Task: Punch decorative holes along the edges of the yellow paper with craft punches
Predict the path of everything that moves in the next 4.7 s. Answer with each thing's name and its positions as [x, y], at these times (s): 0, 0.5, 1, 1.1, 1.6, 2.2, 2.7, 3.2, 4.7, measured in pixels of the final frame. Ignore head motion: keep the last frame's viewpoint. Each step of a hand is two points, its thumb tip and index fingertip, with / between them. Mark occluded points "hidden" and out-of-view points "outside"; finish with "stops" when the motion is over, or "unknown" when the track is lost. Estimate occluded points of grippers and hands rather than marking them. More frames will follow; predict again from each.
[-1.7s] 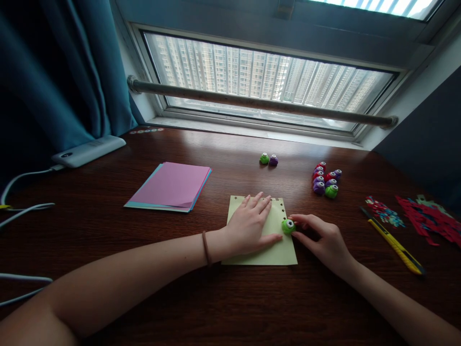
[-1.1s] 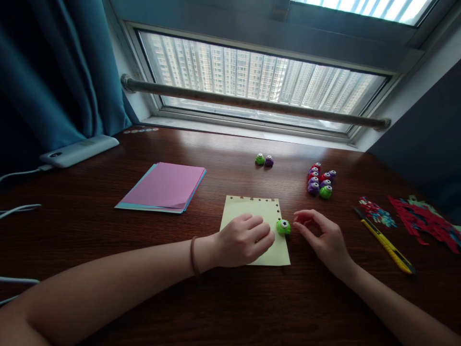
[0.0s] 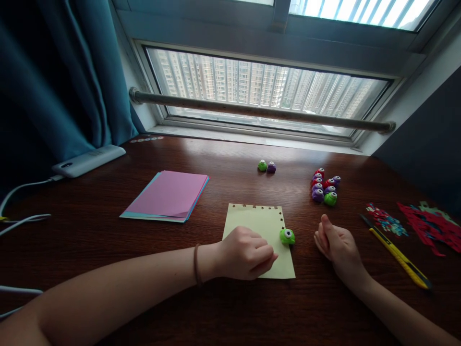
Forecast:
left hand: [275, 255]/[260, 261] [276, 258]/[260, 262] [276, 255]/[260, 261] [276, 255]/[261, 261] [276, 256]/[261, 262] [276, 257]/[261, 261] [277, 257]/[262, 262] [289, 275]/[295, 230] [290, 268]/[301, 223]
right hand: [322, 218]/[329, 249] [310, 220]/[315, 227] [303, 228]/[305, 222] [304, 227]/[305, 223] [307, 225]/[306, 220] [310, 222]/[307, 224] [319, 219]/[311, 230] [290, 226]/[293, 212] [288, 227]/[290, 214]

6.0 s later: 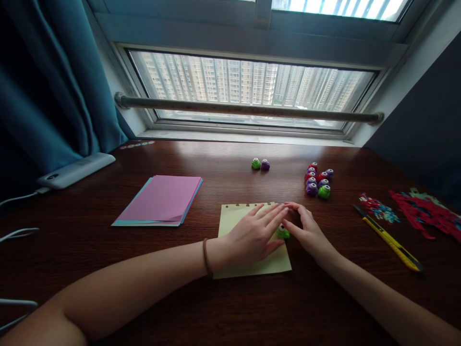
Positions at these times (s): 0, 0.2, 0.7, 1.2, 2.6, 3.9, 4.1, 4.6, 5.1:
green craft punch: [283, 233] [282, 230] [309, 198] stops
purple craft punch: [265, 165] [265, 165] [265, 165] [265, 165] [265, 165] [273, 197] [291, 226] [293, 234] [290, 234]
left hand: [284, 243]/[289, 213] [281, 247]/[272, 206] [279, 249]/[270, 209] [277, 252]/[269, 211] unknown
right hand: [284, 219]/[286, 208] [279, 230]/[284, 213] [308, 201]/[311, 194] [284, 235]/[283, 231] [390, 187]/[394, 185] [274, 202]/[274, 192] [293, 233]/[289, 221] [295, 243]/[291, 231] [291, 243]/[289, 230]

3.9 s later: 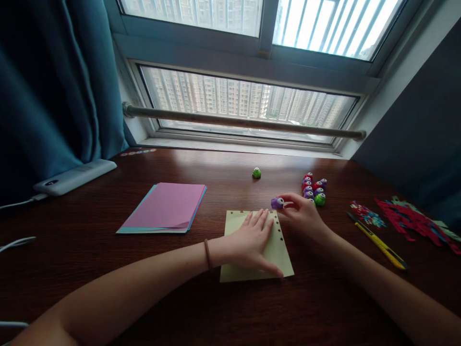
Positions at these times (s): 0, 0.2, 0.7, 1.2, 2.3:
purple craft punch: [277, 203] [297, 229] [298, 236] [296, 236] [292, 242]
right hand: [278, 208]/[277, 199] [296, 236]/[293, 225] [298, 246]/[294, 234] [295, 246]/[292, 234] [295, 247]/[291, 225]

